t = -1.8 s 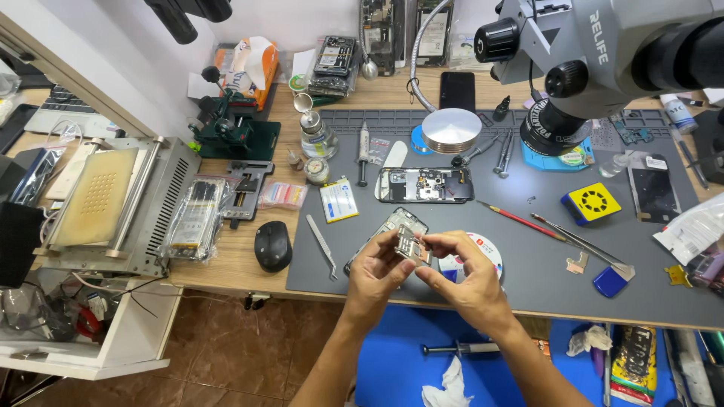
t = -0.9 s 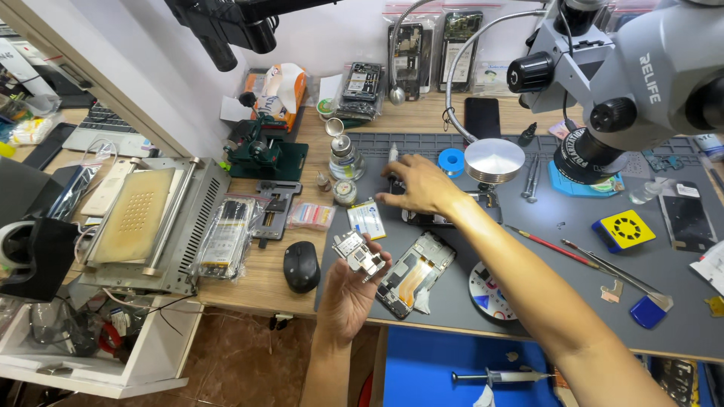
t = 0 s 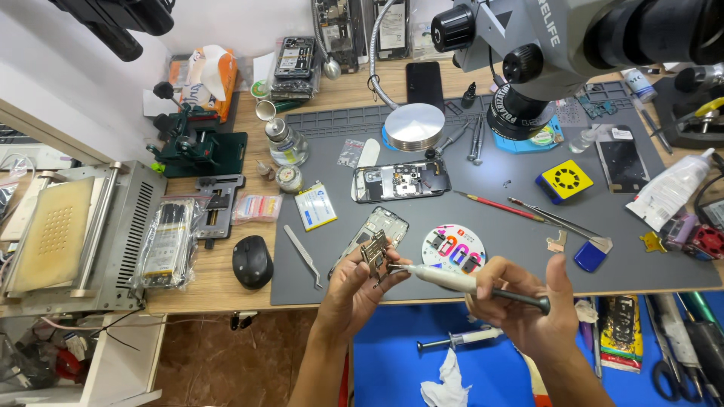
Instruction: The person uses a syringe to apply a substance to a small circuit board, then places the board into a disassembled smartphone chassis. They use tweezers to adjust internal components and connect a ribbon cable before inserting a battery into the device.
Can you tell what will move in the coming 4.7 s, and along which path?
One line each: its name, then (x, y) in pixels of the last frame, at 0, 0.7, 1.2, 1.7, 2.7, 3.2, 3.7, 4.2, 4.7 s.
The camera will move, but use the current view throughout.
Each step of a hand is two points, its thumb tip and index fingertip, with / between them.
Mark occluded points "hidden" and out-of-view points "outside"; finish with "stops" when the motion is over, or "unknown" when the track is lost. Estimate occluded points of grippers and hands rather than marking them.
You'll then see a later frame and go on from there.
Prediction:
white syringe with black plunger: (466, 284) (463, 292) (464, 292) (465, 294) (466, 296) stops
left hand: (363, 265)/(390, 241) (373, 272)/(396, 249) (375, 273)/(396, 248) (376, 273)/(397, 249) stops
right hand: (559, 256)/(485, 302) (529, 281)/(479, 311) (527, 283)/(478, 312) (531, 284)/(479, 314) (536, 285)/(482, 317) stops

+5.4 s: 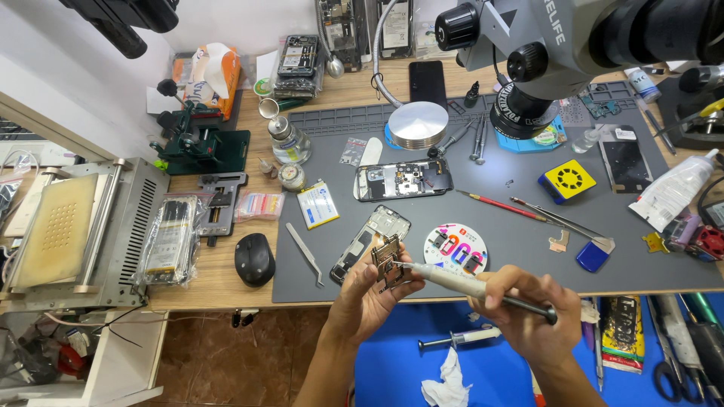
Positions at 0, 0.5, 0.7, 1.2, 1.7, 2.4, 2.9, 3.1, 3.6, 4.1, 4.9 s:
white syringe with black plunger: (473, 287) (468, 290) (468, 291) (464, 292) (454, 304) (454, 308) (458, 306) (457, 306) (460, 308) stops
left hand: (372, 267)/(400, 246) (375, 272)/(399, 247) (373, 271)/(397, 246) (373, 270)/(396, 245) (361, 256)/(393, 238) (365, 264)/(394, 240) stops
right hand: (548, 275)/(493, 309) (536, 279)/(481, 309) (537, 282)/(480, 311) (532, 285)/(476, 314) (513, 326)/(458, 334) (511, 329)/(455, 335) (521, 322)/(462, 333) (519, 323)/(460, 334) (525, 320)/(465, 337) (530, 318)/(466, 339) (532, 318)/(467, 339)

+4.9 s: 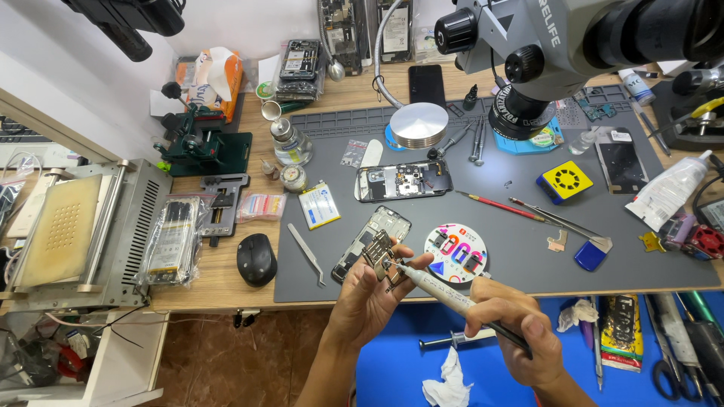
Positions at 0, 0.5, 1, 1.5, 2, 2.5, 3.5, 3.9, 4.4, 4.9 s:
small circuit board: (384, 256) (385, 255) (386, 256) (386, 257) (383, 255) (379, 249) (315, 234) (276, 237) (313, 234) (401, 251)
white syringe with black plunger: (464, 305) (467, 306) (466, 304) (465, 304) (465, 305) (480, 292) (501, 256) (339, 158) (342, 144) (342, 144)
left hand: (366, 268)/(393, 243) (368, 268)/(393, 243) (368, 266)/(398, 244) (368, 267)/(396, 244) (365, 266)/(394, 243) (358, 253)/(393, 232) (320, 247)/(309, 220) (291, 252)/(268, 224) (328, 246)/(303, 220) (403, 265)/(405, 236)
right hand: (532, 312)/(468, 336) (538, 317)/(475, 338) (532, 312)/(470, 333) (528, 311)/(468, 332) (528, 316)/(469, 335) (545, 356)/(496, 329) (499, 263)/(498, 247) (336, 165)/(350, 171) (331, 161)/(338, 167) (422, 242)/(424, 246)

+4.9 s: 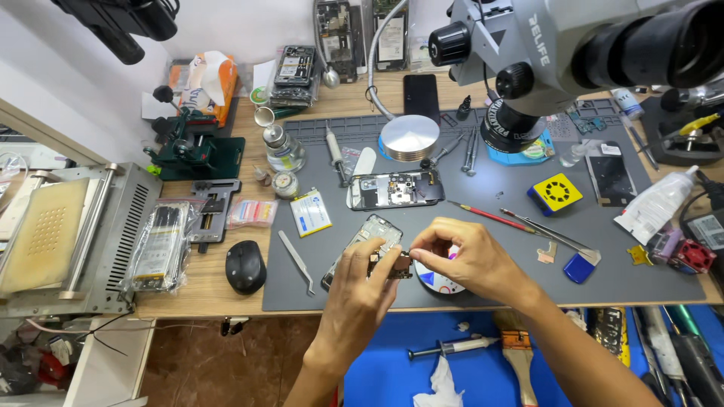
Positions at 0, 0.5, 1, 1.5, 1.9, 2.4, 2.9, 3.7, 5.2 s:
small circuit board: (393, 262) (393, 260) (372, 256) (410, 257) (421, 264) (492, 243) (504, 246) (498, 240) (379, 229)
round white holder with colorful print: (443, 268) (448, 263) (477, 256) stops
left hand: (394, 277)/(396, 248) (394, 275)/(393, 241) (371, 272)/(366, 240) (409, 269)/(415, 240) (415, 275)/(430, 247) (387, 214)/(386, 170) (389, 210)/(389, 168) (390, 211)/(385, 171) (388, 258)/(350, 214)
right hand: (413, 254)/(416, 258) (438, 294)/(470, 225) (465, 290)/(488, 222) (441, 250)/(438, 249) (447, 254)/(448, 263) (522, 248)/(519, 248) (534, 253)/(530, 254) (526, 247)/(523, 248) (419, 230)/(415, 239)

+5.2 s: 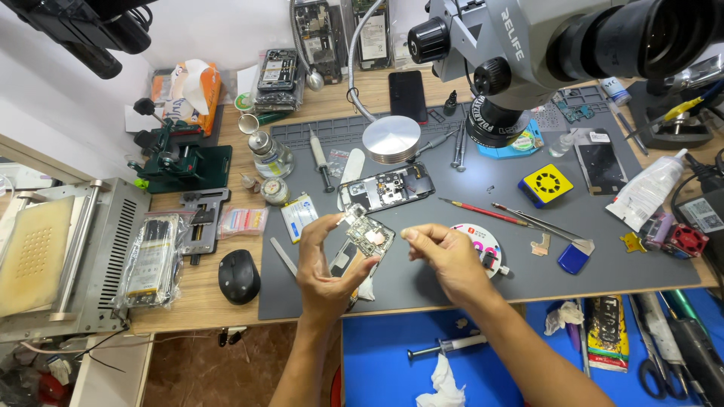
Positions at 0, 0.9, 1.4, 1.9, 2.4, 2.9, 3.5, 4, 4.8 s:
small circuit board: (366, 232) (346, 245) (348, 243) (371, 225) (397, 211) (403, 240) stops
phone chassis with orange ribbon cables: (351, 260) (351, 260) (351, 260) (351, 260) (370, 252) (375, 258) stops
left hand: (378, 260)/(336, 219) (352, 273)/(317, 233) (359, 272)/(323, 229) (374, 261)/(324, 218) (381, 273)/(353, 230) (391, 278)/(372, 235) (392, 276)/(374, 235) (391, 276)/(379, 239) (391, 276)/(385, 251)
right hand: (409, 230)/(405, 238) (373, 246)/(363, 241) (370, 257)/(365, 243) (394, 230)/(391, 218) (419, 222)/(414, 212) (427, 249)/(426, 241) (427, 255)/(426, 246) stops

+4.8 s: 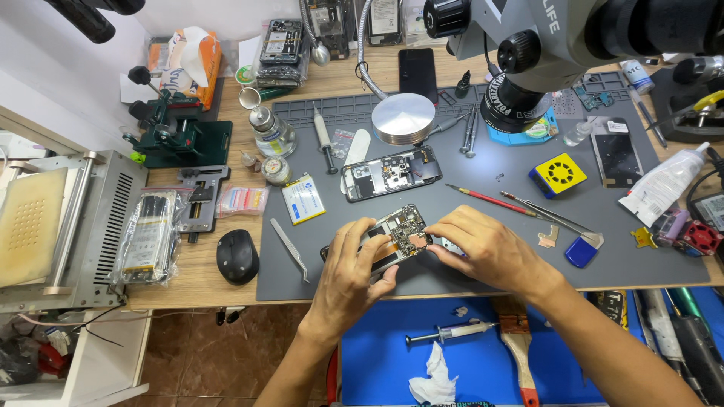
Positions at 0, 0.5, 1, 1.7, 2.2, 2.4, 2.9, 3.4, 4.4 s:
small circuit board: (407, 230) (407, 230) (395, 213) (401, 215) (391, 222) (392, 223) (389, 225) stops
phone chassis with orange ribbon cables: (378, 246) (377, 248) (378, 237) (401, 258) (396, 261) (396, 262) (392, 259) stops
left hand: (394, 263)/(388, 237) (391, 264)/(394, 235) (393, 254)/(365, 215) (364, 229)/(375, 204) (367, 227)/(378, 206) (366, 231)/(389, 218) (369, 236)/(373, 217) (366, 236)/(380, 216) (364, 236)/(383, 221)
right hand: (430, 244)/(430, 235) (431, 243)/(429, 238) (445, 231)/(431, 213) (424, 230)/(412, 220) (428, 225)/(425, 205) (421, 218)/(414, 208) (413, 216)/(410, 209) (409, 209)/(409, 215) (409, 212)/(408, 220)

